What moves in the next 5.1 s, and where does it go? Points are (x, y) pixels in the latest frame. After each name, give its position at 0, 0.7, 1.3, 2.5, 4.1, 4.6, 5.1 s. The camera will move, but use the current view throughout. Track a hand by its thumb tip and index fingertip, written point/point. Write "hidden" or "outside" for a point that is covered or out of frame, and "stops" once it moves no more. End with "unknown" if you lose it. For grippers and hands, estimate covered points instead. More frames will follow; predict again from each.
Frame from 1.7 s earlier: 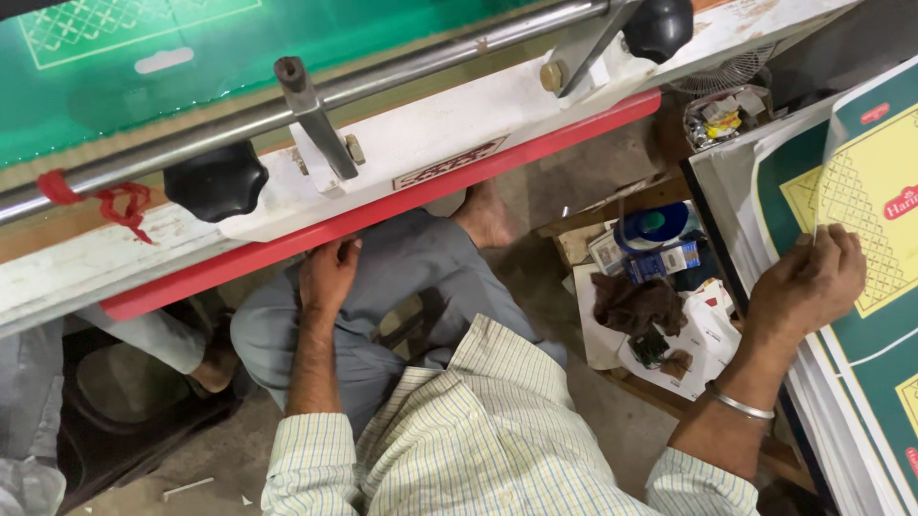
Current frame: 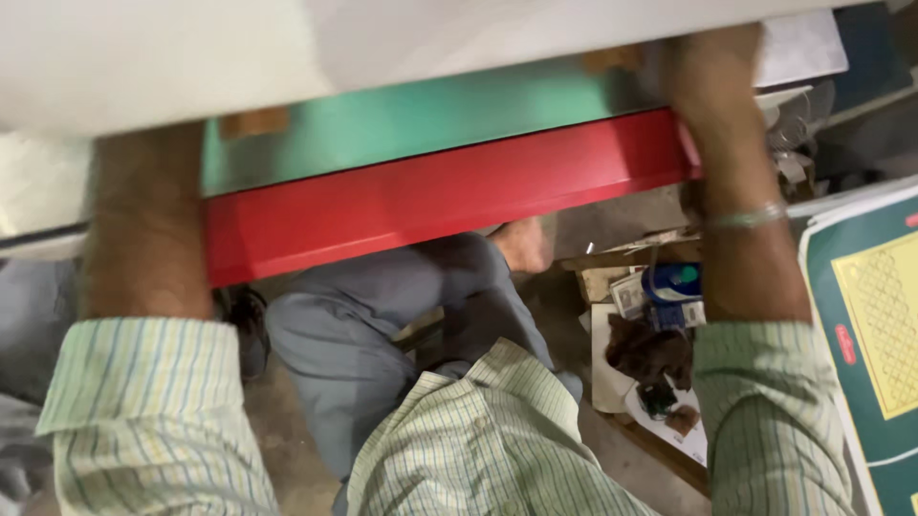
green and yellow printed sheet: (869, 344) (869, 344) (869, 344) outside (879, 436) (807, 228) hidden
left hand: (262, 19)/outside (276, 156)/(250, 137) (367, 326)/(362, 296) (387, 236)/(385, 228) (412, 261)/(410, 250) (592, 134)/(617, 95) (251, 19)/outside
right hand: (664, 34)/(666, 29) (652, 65)/(651, 51) (724, 174)/(757, 140) (809, 321)/(827, 321) (844, 306)/(857, 288) (600, 120)/(608, 86) (701, 87)/(691, 72)

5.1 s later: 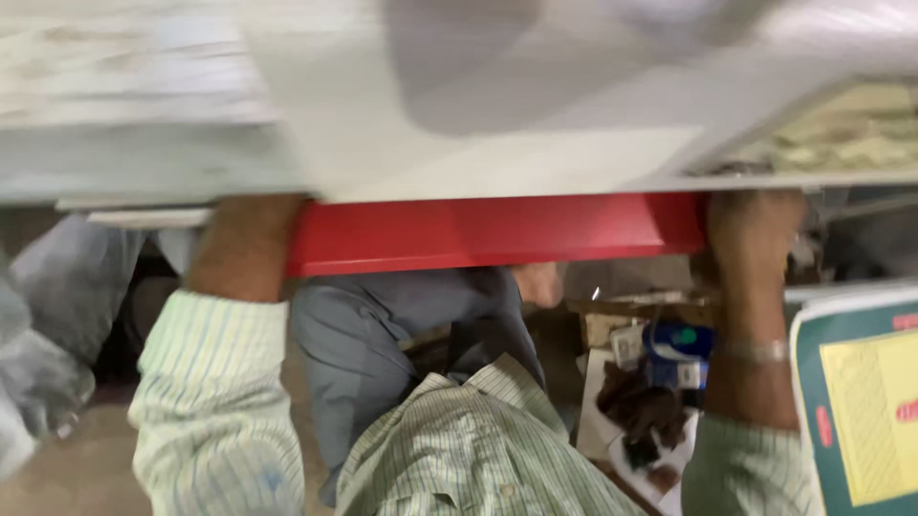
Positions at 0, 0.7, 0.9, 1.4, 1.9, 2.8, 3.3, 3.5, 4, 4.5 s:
green and yellow printed sheet: (865, 409) (865, 409) (865, 409) (865, 409) (870, 410) (887, 434) (888, 456) (889, 466) (883, 444) (822, 361)
left hand: (350, 53)/(336, 18) (330, 163)/(312, 136) (341, 157)/(327, 128) (420, 305)/(420, 286) (400, 248)/(399, 240) (391, 249)/(394, 239) (387, 251)/(389, 245) (390, 253)/(392, 245) (392, 253)/(393, 246) (533, 336)/(546, 314)
right hand: (730, 172)/(723, 157) (675, 148)/(674, 124) (676, 149)/(680, 135) (760, 310)/(807, 302) (807, 391)/(810, 382) (806, 375)/(825, 373) unknown

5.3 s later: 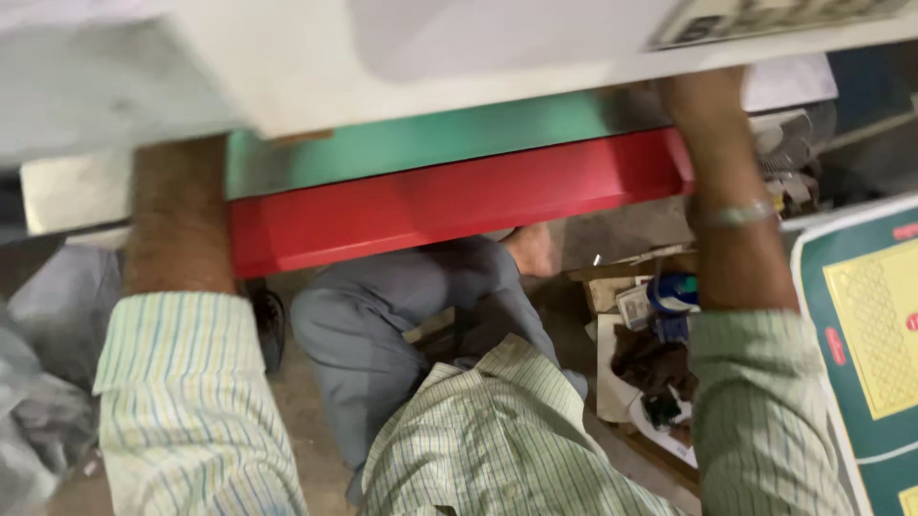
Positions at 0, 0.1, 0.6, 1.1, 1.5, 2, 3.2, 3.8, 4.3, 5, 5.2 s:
green and yellow printed sheet: (869, 358) (869, 358) (869, 358) (869, 358) (869, 358) (886, 358) outside outside (846, 289) (695, 176) (641, 111)
green and yellow printed sheet: hidden hidden hidden hidden hidden hidden (879, 282) (816, 258) (824, 277) (842, 321) (842, 321)
left hand: (237, 18)/outside (224, 25)/outside (265, 163)/(246, 142) (295, 173)/(273, 142) (407, 331)/(399, 300) (401, 247)/(398, 241) (394, 247)/(393, 240) (396, 250)/(394, 242) (410, 262)/(409, 250) (500, 144)/(504, 128) (325, 92)/(324, 57)
right hand: (665, 50)/(661, 36) (642, 35)/(638, 21) (639, 97)/(638, 84) (665, 90)/(676, 64) (718, 213)/(760, 187) (813, 317)/(817, 307) outside/(914, 313) (837, 309)/(857, 303) unknown

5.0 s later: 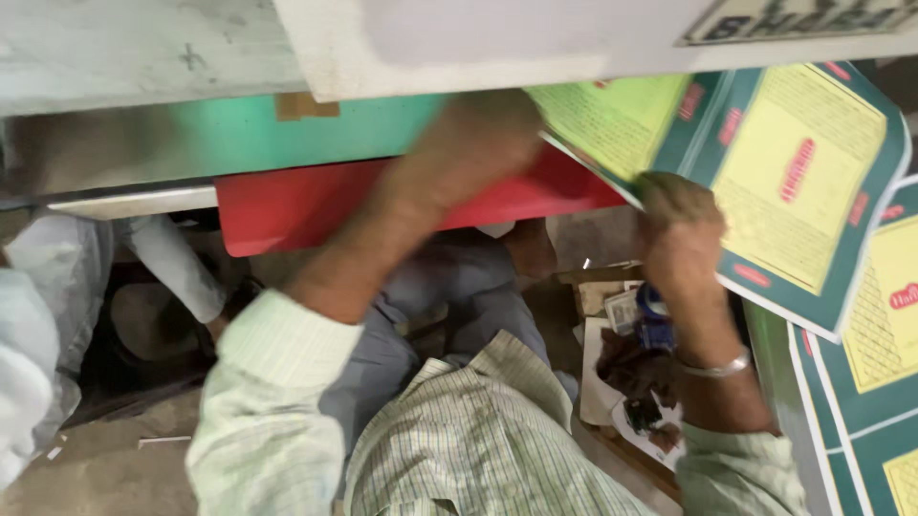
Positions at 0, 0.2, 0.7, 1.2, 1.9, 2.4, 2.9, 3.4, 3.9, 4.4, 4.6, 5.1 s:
green and yellow printed sheet: (739, 165) (686, 90) hidden hidden hidden hidden hidden hidden hidden hidden hidden hidden
green and yellow printed sheet: (878, 322) (878, 322) (878, 322) (878, 322) (865, 342) outside outside outside outside outside (867, 341) (727, 217)
left hand: (516, 126)/(521, 109) (330, 54)/(331, 14) (277, 105)/(271, 77) (315, 147)/(308, 108) (404, 271)/(400, 262) (376, 247)/(378, 239) (379, 250)/(379, 241) (379, 253)/(378, 244) (384, 254)/(384, 244) (429, 283)/(428, 268) (479, 307)/(481, 284) (614, 189)/(605, 186)
right hand: (648, 203)/(643, 180) (707, 134)/(699, 120) (629, 94)/(628, 72) (658, 122)/(661, 106) (782, 314)/(815, 303) (786, 338)/(789, 340) (780, 327)/(797, 349) (791, 305)/(804, 325) (813, 320)/(831, 322) (864, 309)/(876, 293) (779, 265)/(783, 245) (649, 220)/(649, 201)

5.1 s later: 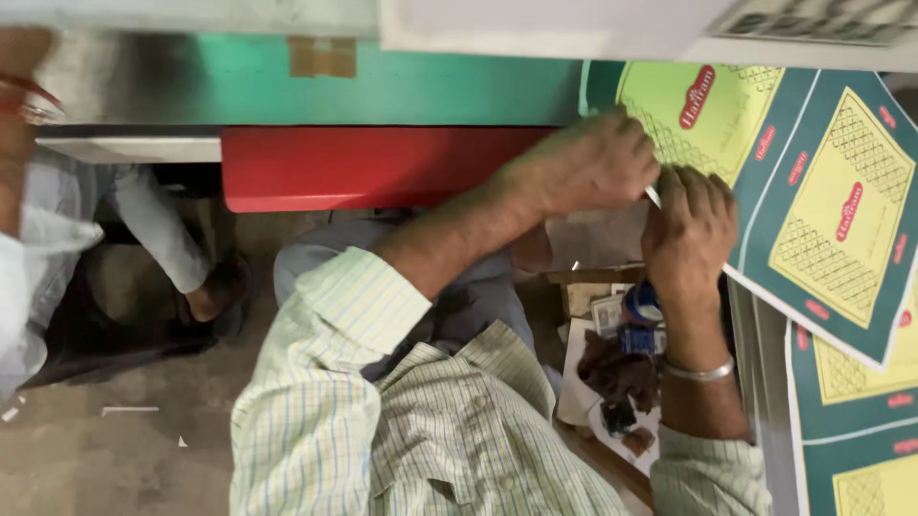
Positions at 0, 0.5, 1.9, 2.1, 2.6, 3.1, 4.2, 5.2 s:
green and yellow printed sheet: (861, 416) (861, 416) (861, 416) (913, 420) outside (874, 404) (864, 400) (809, 161)
left hand: (632, 158)/(622, 153) outside (412, 265)/(412, 250) (396, 215)/(397, 204) (383, 202)/(385, 198) (396, 199)/(391, 189) (398, 204)/(387, 205) (611, 81)/(605, 74)
right hand: (666, 197)/(668, 176) (679, 70)/(673, 46) (754, 304)/(822, 294) (775, 354)/(790, 356) (886, 371)/(899, 361) (818, 353)/(832, 342) (822, 353)/(832, 342) (662, 132)/(655, 97)

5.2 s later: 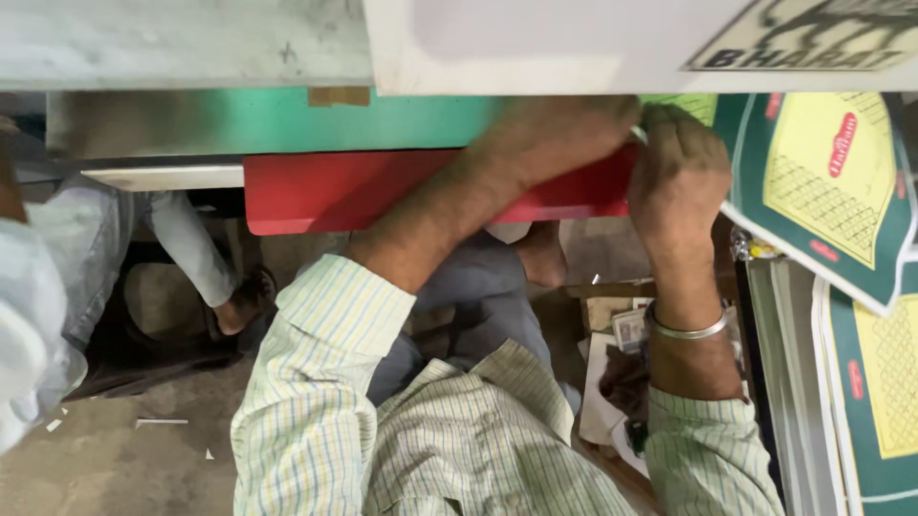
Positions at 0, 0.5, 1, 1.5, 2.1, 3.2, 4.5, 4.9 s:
green and yellow printed sheet: (879, 394) (879, 394) (879, 394) (879, 394) (879, 394) outside (893, 438) (895, 347)
left hand: (614, 105)/(608, 98) (316, 3)/outside (329, 122)/(285, 95) (345, 142)/(336, 116) (423, 261)/(421, 249) (416, 236)/(413, 227) (419, 238)/(414, 228) (490, 291)/(496, 271)
right hand: (666, 151)/(657, 119) (632, 87)/(641, 71) (667, 102)/(681, 100) (701, 115)/(706, 97) (794, 330)/(863, 316) (848, 366)/(856, 358) (824, 374)/(842, 361) (828, 294)/(831, 275)

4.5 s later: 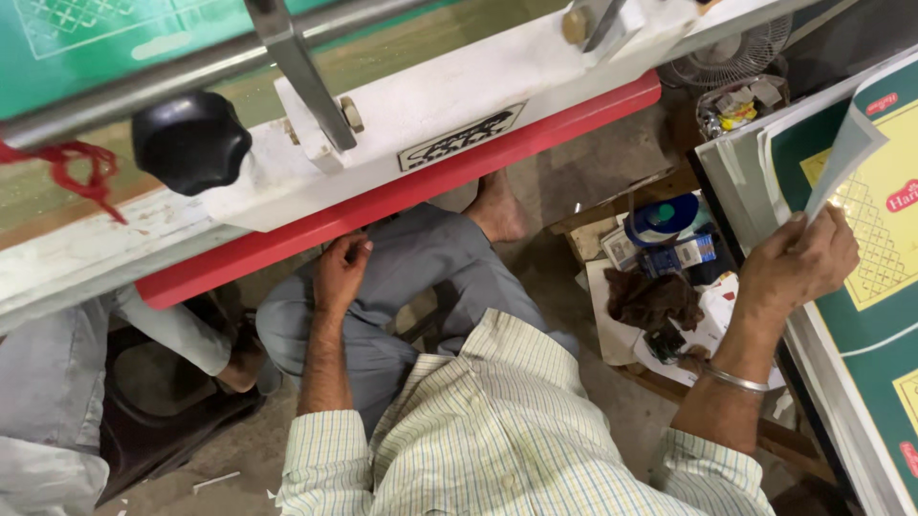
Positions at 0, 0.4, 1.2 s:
green and yellow printed sheet: (875, 280) (846, 193) outside
left hand: (370, 241)/(363, 233) (443, 275)/(442, 254) (225, 73)/(205, 39)
right hand: (799, 236)/(812, 218) (774, 161)/(771, 140) (638, 50)/(617, 44)

